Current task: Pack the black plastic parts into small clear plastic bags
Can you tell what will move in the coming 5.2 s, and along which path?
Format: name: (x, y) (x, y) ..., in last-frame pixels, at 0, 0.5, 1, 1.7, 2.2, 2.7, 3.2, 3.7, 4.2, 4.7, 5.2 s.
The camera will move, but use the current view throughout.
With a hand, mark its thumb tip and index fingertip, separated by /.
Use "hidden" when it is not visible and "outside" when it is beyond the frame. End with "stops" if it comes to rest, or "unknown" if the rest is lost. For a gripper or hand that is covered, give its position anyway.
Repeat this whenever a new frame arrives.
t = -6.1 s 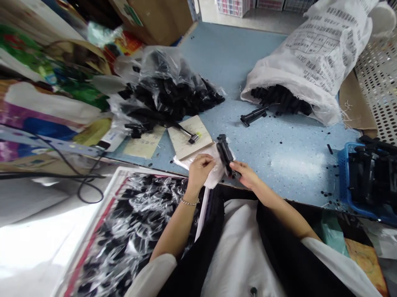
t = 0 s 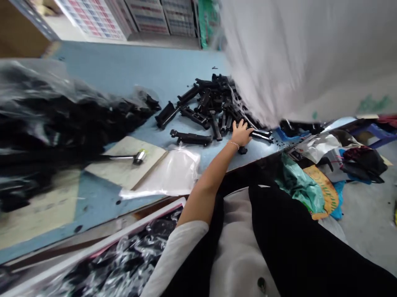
heap of black plastic parts: (220, 106) (227, 106) (231, 99) (230, 92) (223, 90) stops
black plastic part: hidden hidden hidden (232, 130) (240, 133) (229, 137) (216, 141) (241, 120) stops
black plastic part: hidden hidden hidden (245, 126) (252, 127) (252, 127) (249, 125) (235, 126) (211, 130) (219, 123) (232, 112)
black plastic part: hidden hidden hidden hidden hidden hidden hidden hidden hidden (249, 109) (240, 120)
left hand: (251, 137)/(253, 129) (252, 139)/(251, 128) (250, 141)/(246, 128) (230, 122)/(219, 113) (239, 140)/(233, 130) unknown

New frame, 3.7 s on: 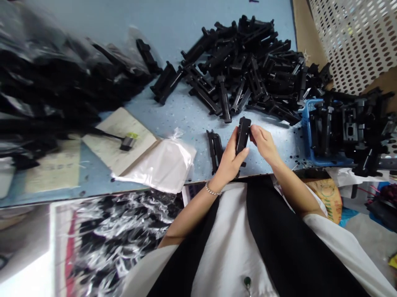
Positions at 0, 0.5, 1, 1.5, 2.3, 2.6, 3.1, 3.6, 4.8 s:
black plastic part: (243, 140) (204, 142) (210, 147) (258, 144) stops
black plastic part: hidden hidden (271, 123) (248, 141) (211, 152) (216, 146) (245, 147) stops
black plastic part: hidden hidden hidden hidden (271, 111) (257, 127) (236, 151) (214, 143) (228, 145)
left hand: (246, 148)/(237, 127) (210, 143)/(207, 136) (239, 151)/(231, 132) (251, 150)/(245, 129) (204, 152)/(205, 146) (227, 150)/(221, 134) (239, 150)/(231, 130) (210, 138)/(206, 128) (241, 142)/(236, 123)
right hand: (256, 126)/(251, 141) (238, 154)/(240, 151) (276, 115)/(271, 109) (258, 126)/(256, 131) (261, 112)/(268, 108) (255, 139)/(260, 128) (249, 135)/(247, 145) (232, 165)/(234, 165) (244, 126)/(245, 127)

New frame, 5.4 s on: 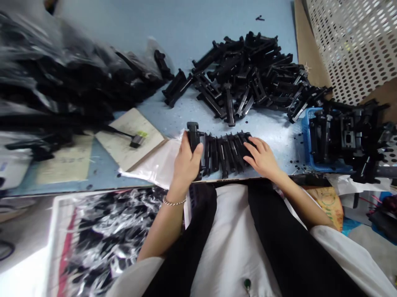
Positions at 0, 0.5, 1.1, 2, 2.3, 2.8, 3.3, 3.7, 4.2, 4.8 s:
black plastic part: (211, 154) (211, 154) (211, 154) (211, 154) (211, 154) (211, 154) (211, 154) (218, 147) (197, 160) (193, 151)
black plastic part: (194, 147) (220, 149) (198, 145) (199, 138) (194, 170) (169, 117) hidden hidden hidden hidden
small clear plastic bag: hidden hidden (174, 159) (171, 160) (171, 159) (162, 110) hidden hidden hidden hidden
small clear plastic bag: hidden hidden hidden hidden hidden hidden (167, 161) (172, 161) (169, 165) (188, 147)
left hand: (206, 145)/(195, 131) (215, 145)/(216, 135) (184, 160)/(183, 160) (166, 165)/(176, 156) (170, 168)/(170, 147) (179, 142)/(192, 129) unknown
right hand: (243, 157)/(242, 148) (245, 166)/(247, 145) (203, 165)/(205, 162) (205, 155)/(206, 153) (209, 171)/(203, 179) (195, 161)/(194, 136) (235, 145)/(234, 141) (218, 161)/(224, 142) (206, 166)/(202, 163) (205, 156)/(207, 151)

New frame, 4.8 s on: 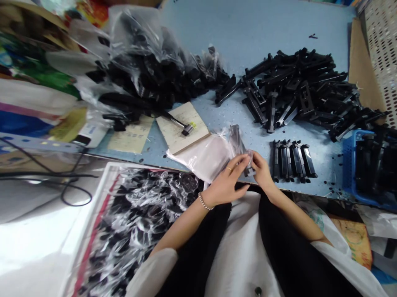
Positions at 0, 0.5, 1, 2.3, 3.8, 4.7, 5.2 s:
black plastic part: (297, 160) (297, 160) (297, 160) (297, 160) (287, 154) (247, 153) (220, 168)
black plastic part: (282, 160) (282, 160) (278, 161) (230, 169) hidden hidden hidden
black plastic part: (239, 150) (208, 54) hidden hidden hidden hidden hidden
small clear plastic bag: (236, 146) (209, 53) hidden hidden hidden hidden hidden
left hand: (241, 178)/(252, 162) (208, 65)/(213, 64) (222, 161)/(219, 165) (205, 154)/(207, 155) (214, 162)/(212, 165) (205, 159)/(211, 155) (200, 159)/(208, 146)
right hand: (246, 158)/(245, 153) (273, 154)/(266, 154) (281, 170)/(284, 159) (232, 176)/(231, 178) (291, 169)/(290, 157) (246, 167)/(243, 162) (227, 174)/(223, 169)

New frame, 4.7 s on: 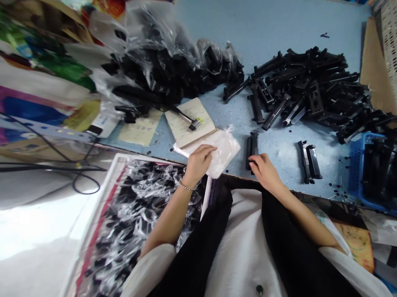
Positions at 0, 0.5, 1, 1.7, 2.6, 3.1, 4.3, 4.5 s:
black plastic part: (313, 162) (313, 162) (313, 162) (313, 162) (285, 156) (235, 143) (228, 160) (230, 157)
black plastic part: (252, 151) (225, 164) (239, 158) (245, 85) hidden hidden hidden hidden
small clear plastic bag: (217, 151) (217, 153) (233, 149) (248, 78) hidden hidden hidden hidden
small clear plastic bag: hidden hidden hidden (222, 155) (222, 149) (212, 155) (217, 150) (220, 148)
left hand: (211, 154)/(217, 151) (206, 154)/(213, 141) (229, 169)/(246, 160) (249, 116)/(253, 106) (221, 156)/(219, 160) (218, 152)/(214, 154) (212, 163)/(223, 147) (220, 173)/(233, 158)
right hand: (250, 164)/(248, 160) (232, 170)/(228, 165) (251, 169)/(248, 145) (265, 149)/(261, 138) (289, 163)/(283, 162) (236, 149)/(230, 152) (229, 164)/(229, 158) (232, 159)/(231, 151)

